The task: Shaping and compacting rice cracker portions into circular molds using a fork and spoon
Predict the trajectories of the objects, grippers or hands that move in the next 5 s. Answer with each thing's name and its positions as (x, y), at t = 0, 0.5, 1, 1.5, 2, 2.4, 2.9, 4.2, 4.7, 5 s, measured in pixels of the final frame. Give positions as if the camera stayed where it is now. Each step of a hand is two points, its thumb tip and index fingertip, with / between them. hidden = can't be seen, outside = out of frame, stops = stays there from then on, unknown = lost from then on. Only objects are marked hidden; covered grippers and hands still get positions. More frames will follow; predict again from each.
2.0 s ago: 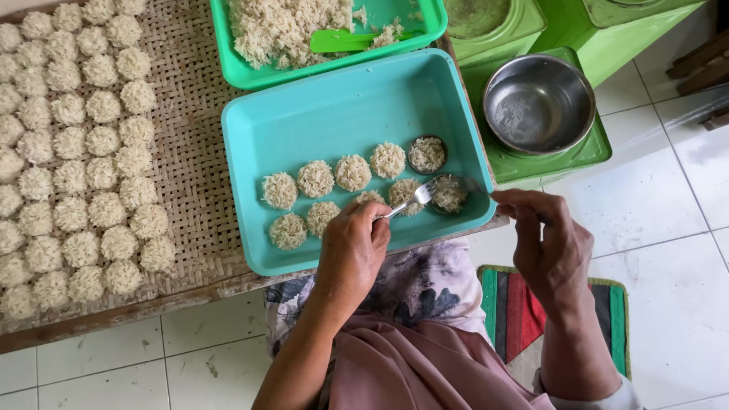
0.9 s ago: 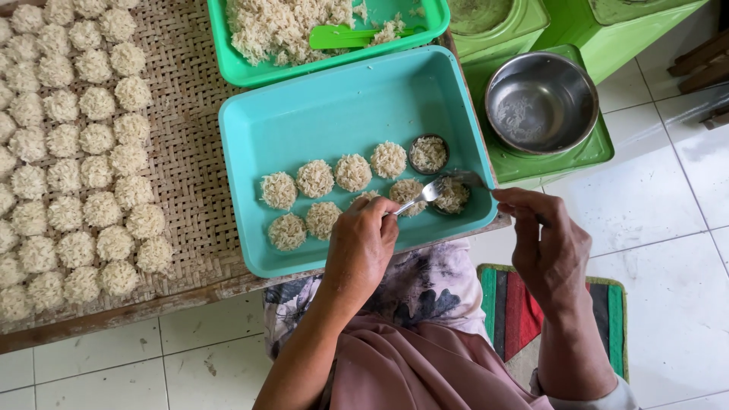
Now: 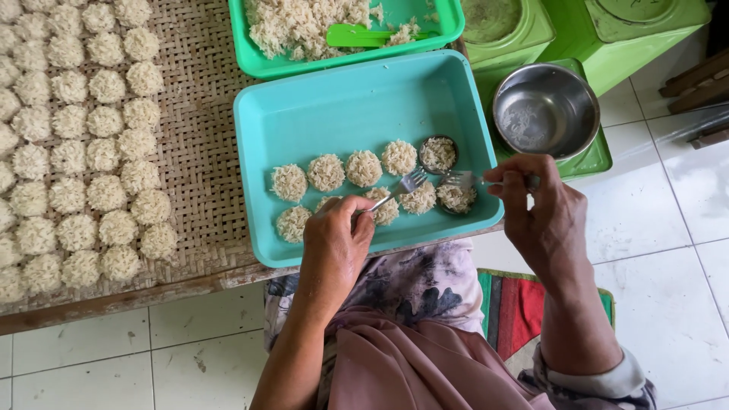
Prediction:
silver metal fork: (392, 196) (408, 212) (412, 210) (417, 212) (422, 215) (429, 206) (430, 197) (434, 218) (424, 215) (429, 220)
silver metal fork: (490, 182) (513, 193) (508, 192) (515, 199) (526, 205) (517, 205) (522, 196) (513, 207) (514, 211) (520, 203)
left hand: (367, 215)/(374, 206) (392, 231)/(392, 222) (397, 228)/(396, 219) (398, 234)/(401, 227) (403, 232)/(402, 224) (410, 224)/(410, 215) (412, 213)/(411, 206) (413, 234)/(413, 224) (401, 231)/(403, 221) (409, 234)/(408, 228)
right hand: (514, 171)/(503, 169) (548, 184)/(549, 181) (535, 186)/(542, 181) (548, 203)/(556, 195) (565, 209)/(569, 205) (539, 215)/(538, 204) (545, 211)/(542, 201) (543, 216)/(540, 207) (554, 222)/(548, 210) (547, 215)/(542, 202)

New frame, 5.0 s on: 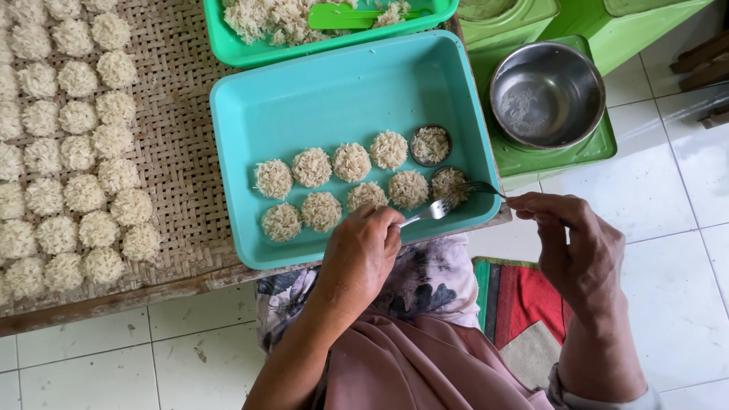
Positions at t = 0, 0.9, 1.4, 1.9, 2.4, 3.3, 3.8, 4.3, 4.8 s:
silver metal fork: (417, 218) (407, 205) (411, 203) (416, 197) (415, 201) (401, 207) (402, 209) (381, 203) (393, 210)
silver metal fork: (511, 199) (499, 192) (494, 200) (491, 190) (503, 200) (496, 193) (492, 201) (488, 188) (493, 200)
left hand: (397, 233)/(395, 226) (387, 223)/(386, 216) (390, 224)/(391, 213) (396, 214)/(400, 205) (396, 219)/(395, 208) (381, 226)/(381, 217) (382, 225)/(381, 220) (363, 228)/(360, 212) (374, 234)/(374, 221)
right hand: (540, 210)/(534, 199) (519, 207)/(509, 195) (519, 214)/(507, 201) (514, 194)/(499, 193) (524, 213)/(517, 201) (528, 206)/(525, 197) (519, 214)/(512, 200) (517, 190)/(515, 183) (525, 199)/(521, 191)

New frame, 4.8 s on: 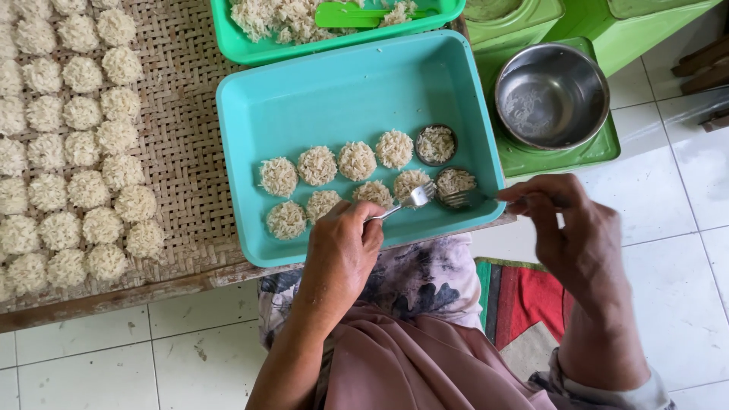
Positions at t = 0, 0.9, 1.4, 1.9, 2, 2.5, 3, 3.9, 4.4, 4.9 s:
silver metal fork: (398, 207) (428, 212) (418, 211) (415, 168) (422, 157) (206, 13) outside outside outside outside
silver metal fork: (498, 197) (522, 191) (509, 198) (477, 144) (412, 140) (205, 52) (194, 19) (186, 13) stops
green plastic spatula: (362, 17) (362, 17) (362, 17) (362, 17) (362, 17) (362, 17) (360, 18) outside outside outside
left hand: (378, 231)/(379, 218) (407, 230)/(406, 222) (400, 227)/(399, 221) (387, 195)/(394, 179) (395, 186)/(409, 177) (205, 41)/(229, 55) (202, 15)/(221, 23) (198, 15)/(218, 22) stops
right hand: (529, 197)/(525, 189) (556, 198)/(554, 190) (536, 208)/(534, 194) (508, 200)/(504, 200) (448, 201)/(427, 194) outside (405, 9)/(417, 9) outside outside outside

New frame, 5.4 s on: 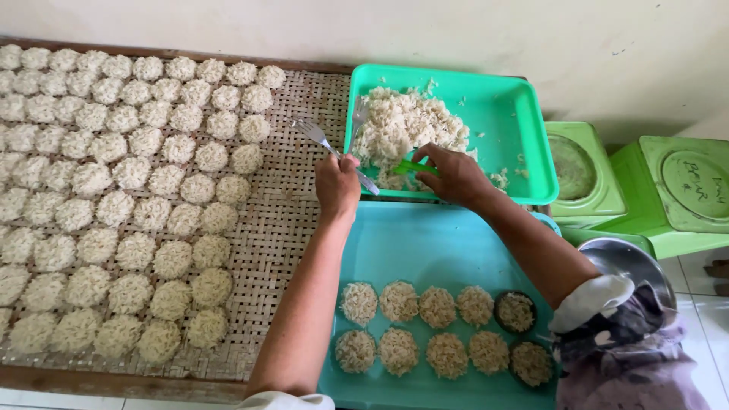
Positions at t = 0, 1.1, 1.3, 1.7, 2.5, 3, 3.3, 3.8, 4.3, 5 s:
green plastic spatula: (410, 167) (464, 113) (461, 160) stops
right hand: (419, 178)/(419, 161) (480, 127)/(473, 128) (481, 154)/(476, 155) (637, 194)/(650, 206) (640, 281)/(637, 275) (618, 296)/(606, 282) unknown

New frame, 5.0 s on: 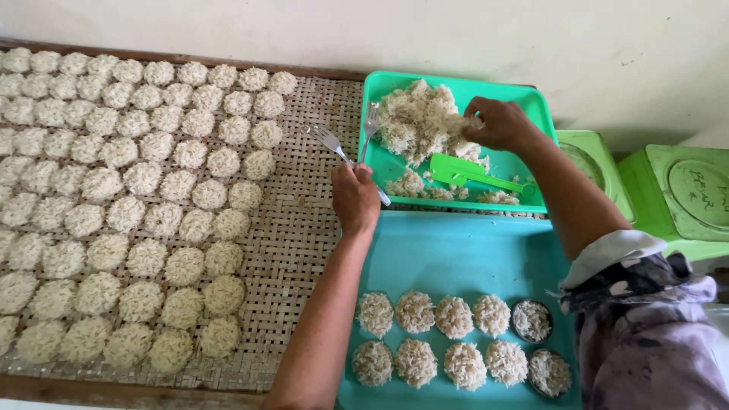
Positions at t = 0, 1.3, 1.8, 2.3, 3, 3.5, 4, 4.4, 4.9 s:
silver metal fork: (367, 141) (374, 149) (372, 149) (368, 147) (364, 147) (365, 145) (367, 141) (365, 152) (456, 264)
silver metal fork: (349, 163) (355, 168) (353, 169) (351, 167) (348, 165) (348, 166) (349, 161) (349, 173) (425, 282)
left hand: (361, 166)/(366, 175) (367, 174)/(374, 181) (365, 173)/(371, 180) (364, 173)/(367, 178) (358, 168)/(364, 175) (360, 170)/(365, 175) (359, 168)/(366, 175) (356, 176)/(365, 180) (446, 291)/(445, 301)
right hand: (465, 132)/(469, 119) (572, 325)/(553, 312) (553, 327)/(554, 327) (513, 170)/(508, 162) (456, 138)/(449, 128) (499, 151)/(494, 135) (504, 163)/(501, 150) (590, 323)/(558, 304) (571, 388)/(569, 378)

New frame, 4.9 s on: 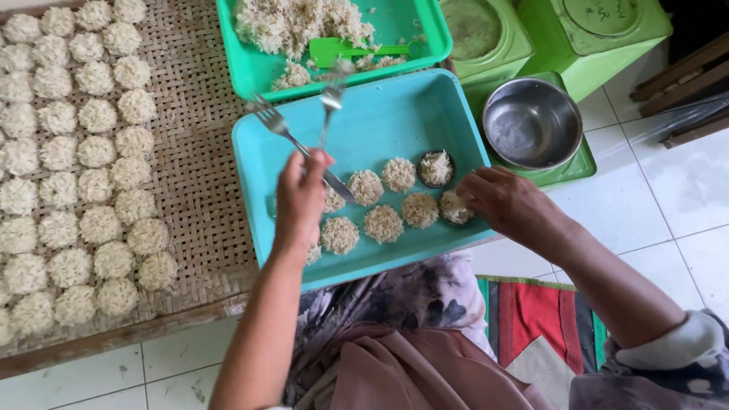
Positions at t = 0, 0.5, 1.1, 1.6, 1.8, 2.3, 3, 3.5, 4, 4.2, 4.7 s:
silver metal fork: (326, 123) (415, 143) (418, 197) (411, 181) (416, 178) stops
silver metal fork: (301, 149) (379, 176) (555, 187) (525, 180) (510, 169) (509, 182) (521, 182) (506, 177) (508, 173) (508, 175) (508, 181)
left hand: (321, 151)/(331, 163) (399, 187)/(407, 193) (399, 220)/(402, 203) (391, 196)/(395, 185) (394, 194)/(399, 185) (395, 196)/(400, 189) (394, 197)/(400, 190) (394, 194)/(400, 186) stops
right hand: (461, 204)/(459, 197) (437, 245)/(429, 209) (646, 199)/(643, 189) (563, 192)/(564, 183) (545, 181)/(536, 173) (520, 183)/(513, 175) (539, 181)/(532, 176) (526, 176)/(520, 174) (527, 169)/(520, 169) (530, 170)/(520, 170) (533, 179)/(520, 177)

